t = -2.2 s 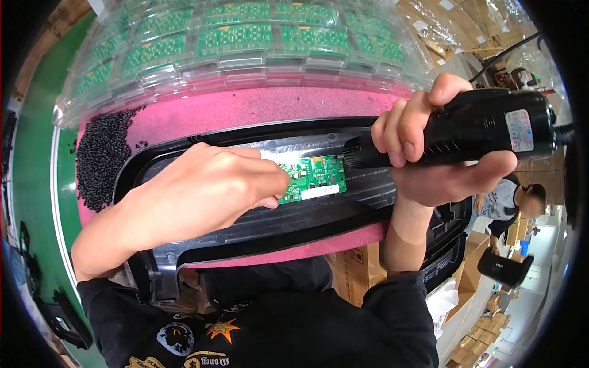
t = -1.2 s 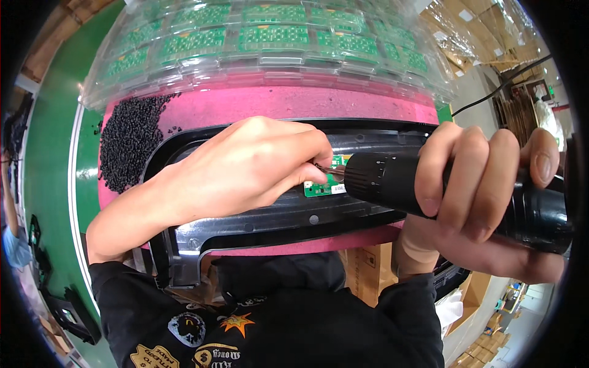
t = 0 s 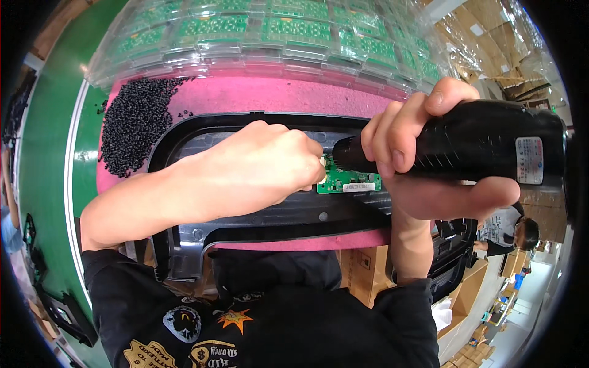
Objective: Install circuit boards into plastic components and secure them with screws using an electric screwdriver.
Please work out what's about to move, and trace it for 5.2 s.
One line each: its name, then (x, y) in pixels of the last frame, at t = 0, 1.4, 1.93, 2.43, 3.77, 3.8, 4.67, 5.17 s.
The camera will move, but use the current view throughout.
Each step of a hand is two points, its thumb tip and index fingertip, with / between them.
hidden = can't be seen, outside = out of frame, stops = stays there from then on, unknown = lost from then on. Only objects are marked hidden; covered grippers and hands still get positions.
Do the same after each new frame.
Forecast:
black electric screwdriver: (456, 145) (455, 187) (456, 183) (451, 185) (480, 189) (479, 188) hidden hidden
black plastic housing: (304, 198) (304, 198) (304, 198) (304, 198) (304, 198) (304, 198) (325, 175) (275, 139)
green circuit board: (350, 177) (350, 177) (350, 177) (350, 177) (350, 177) (350, 177) (357, 176) (294, 176)
left hand: (302, 183)/(304, 174) (322, 175)/(329, 163) (329, 179)/(329, 170) (330, 155)/(309, 140) (326, 203)/(343, 134) (328, 195)/(337, 129) (346, 138)/(347, 97) (289, 108)/(303, 84)
right hand: (516, 235)/(434, 92) (538, 236)/(521, 164) (540, 226)/(502, 136) (506, 269)/(446, 148) (530, 255)/(496, 153) (529, 247)/(489, 149) (506, 207)/(469, 154) unknown

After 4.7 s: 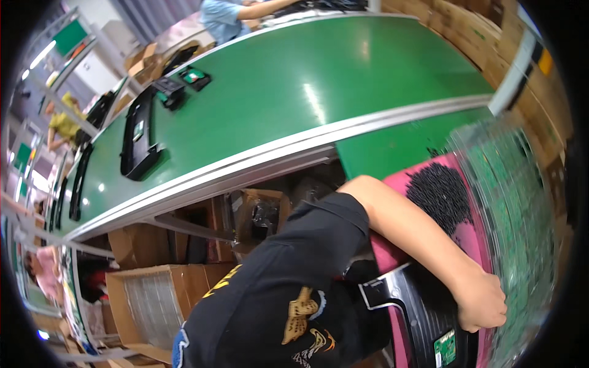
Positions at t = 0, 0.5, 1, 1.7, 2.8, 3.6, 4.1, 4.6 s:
black plastic housing: (433, 331) (445, 287) (453, 244) (324, 61) (377, 87) stops
green circuit board: (445, 349) (468, 322) (505, 255) (308, 51) hidden (309, 72) stops
left hand: (472, 329)/(490, 315) (471, 288)/(485, 286) (429, 188)/(445, 174) (314, 61)/(310, 64) (469, 99)/(476, 88) (469, 299)/(475, 299) (468, 305)/(468, 303) (486, 305)/(499, 295)

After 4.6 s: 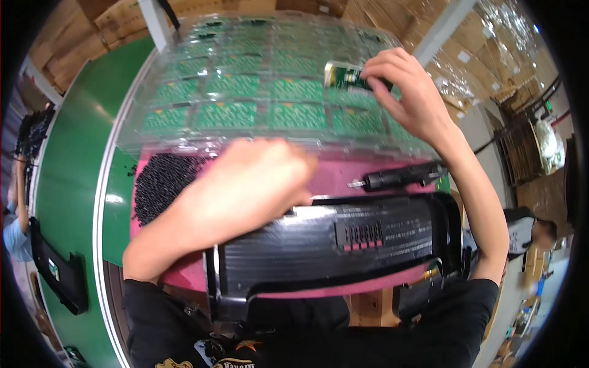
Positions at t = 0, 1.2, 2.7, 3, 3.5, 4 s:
green circuit board: (350, 76) (354, 238) (369, 229) (361, 245) (361, 235) (365, 237)
left hand: (297, 197)/(298, 173) (330, 231)/(331, 224) (329, 243)/(348, 203) (316, 260)/(337, 227) (316, 253)/(336, 219) (319, 251)/(340, 213)
right hand: (374, 83)/(370, 72) outside (376, 241)/(393, 209) (373, 256)/(380, 224) (375, 250)/(379, 219) (373, 260)/(379, 221)

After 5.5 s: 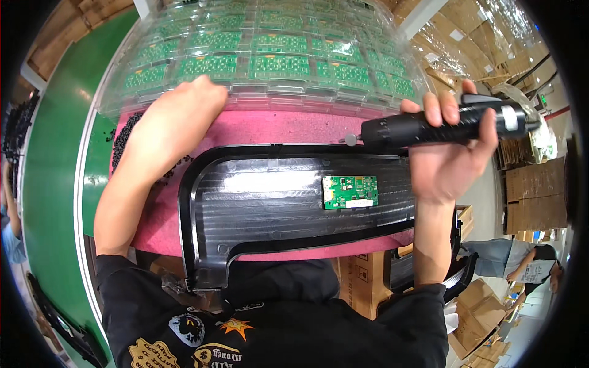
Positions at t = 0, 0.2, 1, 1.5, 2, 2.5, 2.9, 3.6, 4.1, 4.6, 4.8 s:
black electric screwdriver: (442, 126) (437, 151) (452, 207) (447, 195) (461, 183) (459, 165) (453, 156) (433, 200) (426, 179) (423, 161) (422, 159)
left hand: (206, 118)/(210, 113) (304, 156)/(316, 149) (326, 185)/(343, 158) (320, 193)/(328, 172) (316, 198)/(320, 186) (302, 217)/(302, 204) (292, 223)/(288, 214) (321, 202)/(320, 185) (299, 187)/(304, 178) (308, 189)/(293, 179) (309, 188)/(299, 177)
right hand: (494, 116)/(465, 76) (515, 148)/(485, 95) (533, 254)/(521, 191) (514, 238)/(493, 177) (517, 205)/(488, 158) (489, 158)/(454, 138) (476, 157)/(440, 138) (512, 254)/(505, 190) (502, 232)/(469, 158) (474, 169)/(411, 126) (469, 163)/(407, 127)

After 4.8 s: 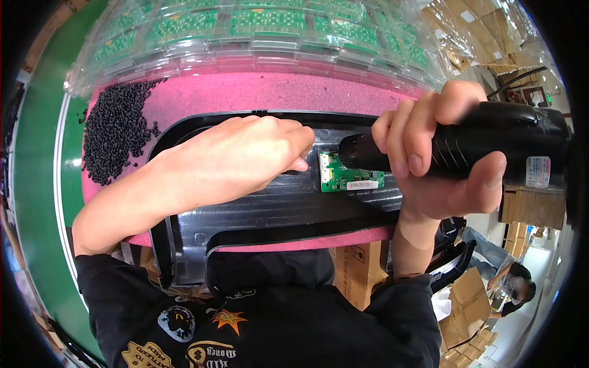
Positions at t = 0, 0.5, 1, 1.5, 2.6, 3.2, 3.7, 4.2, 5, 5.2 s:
black electric screwdriver: (456, 145) (457, 139) (458, 215) (461, 211) (469, 237) (489, 187) (484, 183) (449, 109) (435, 116) (435, 116)
black plastic housing: (306, 191) (306, 191) (306, 191) (306, 191) (306, 191) (306, 191) (306, 191) (306, 191) (324, 166) (324, 160)
green circuit board: (350, 175) (350, 175) (350, 175) (350, 175) (350, 175) (350, 175) (350, 175) (350, 175) (336, 170) (318, 169)
left hand: (302, 166)/(290, 152) (302, 165)/(294, 150) (309, 179)/(318, 163) (313, 169)/(297, 156) (317, 187)/(329, 167) (290, 182)/(317, 155) (291, 181)/(321, 155) (294, 183)/(320, 158) (222, 131)/(220, 114) (151, 144)/(160, 124)
right hand: (521, 166)/(441, 99) (497, 156)/(416, 98) (536, 299)/(539, 216) (498, 285)/(463, 185) (522, 329)/(529, 236) (520, 193)/(482, 153) (511, 199)/(471, 152) (484, 110)/(464, 101) (291, 231)/(312, 240) (289, 227)/(307, 237)

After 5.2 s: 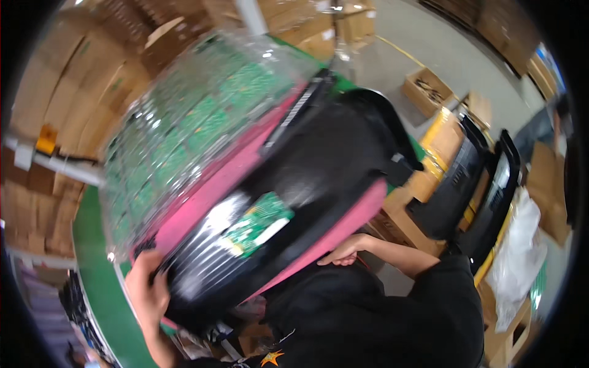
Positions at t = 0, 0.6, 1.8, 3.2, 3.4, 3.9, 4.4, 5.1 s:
black plastic housing: (271, 212) (96, 317) (124, 350) stops
green circuit board: (257, 225) hidden (123, 352) stops
black plastic housing: (453, 184) (457, 178) (355, 162) (271, 233) (263, 243) stops
green circuit board: hidden hidden hidden (117, 115) (114, 138) (204, 199) (246, 207) (269, 218)
left hand: (160, 269)/(156, 259) (106, 346)/(102, 341) (198, 217)/(184, 180) (217, 220)/(219, 217) (191, 236)/(186, 233) (190, 220)/(194, 196) (232, 241)/(220, 198) (253, 250)/(244, 214)
right hand: (318, 264)/(339, 262) (439, 159)/(441, 155) (435, 157)/(426, 155) (133, 112)/(121, 106) (136, 120)/(114, 123) (248, 180)/(194, 180) (289, 209)/(261, 172) (305, 214)/(279, 185)

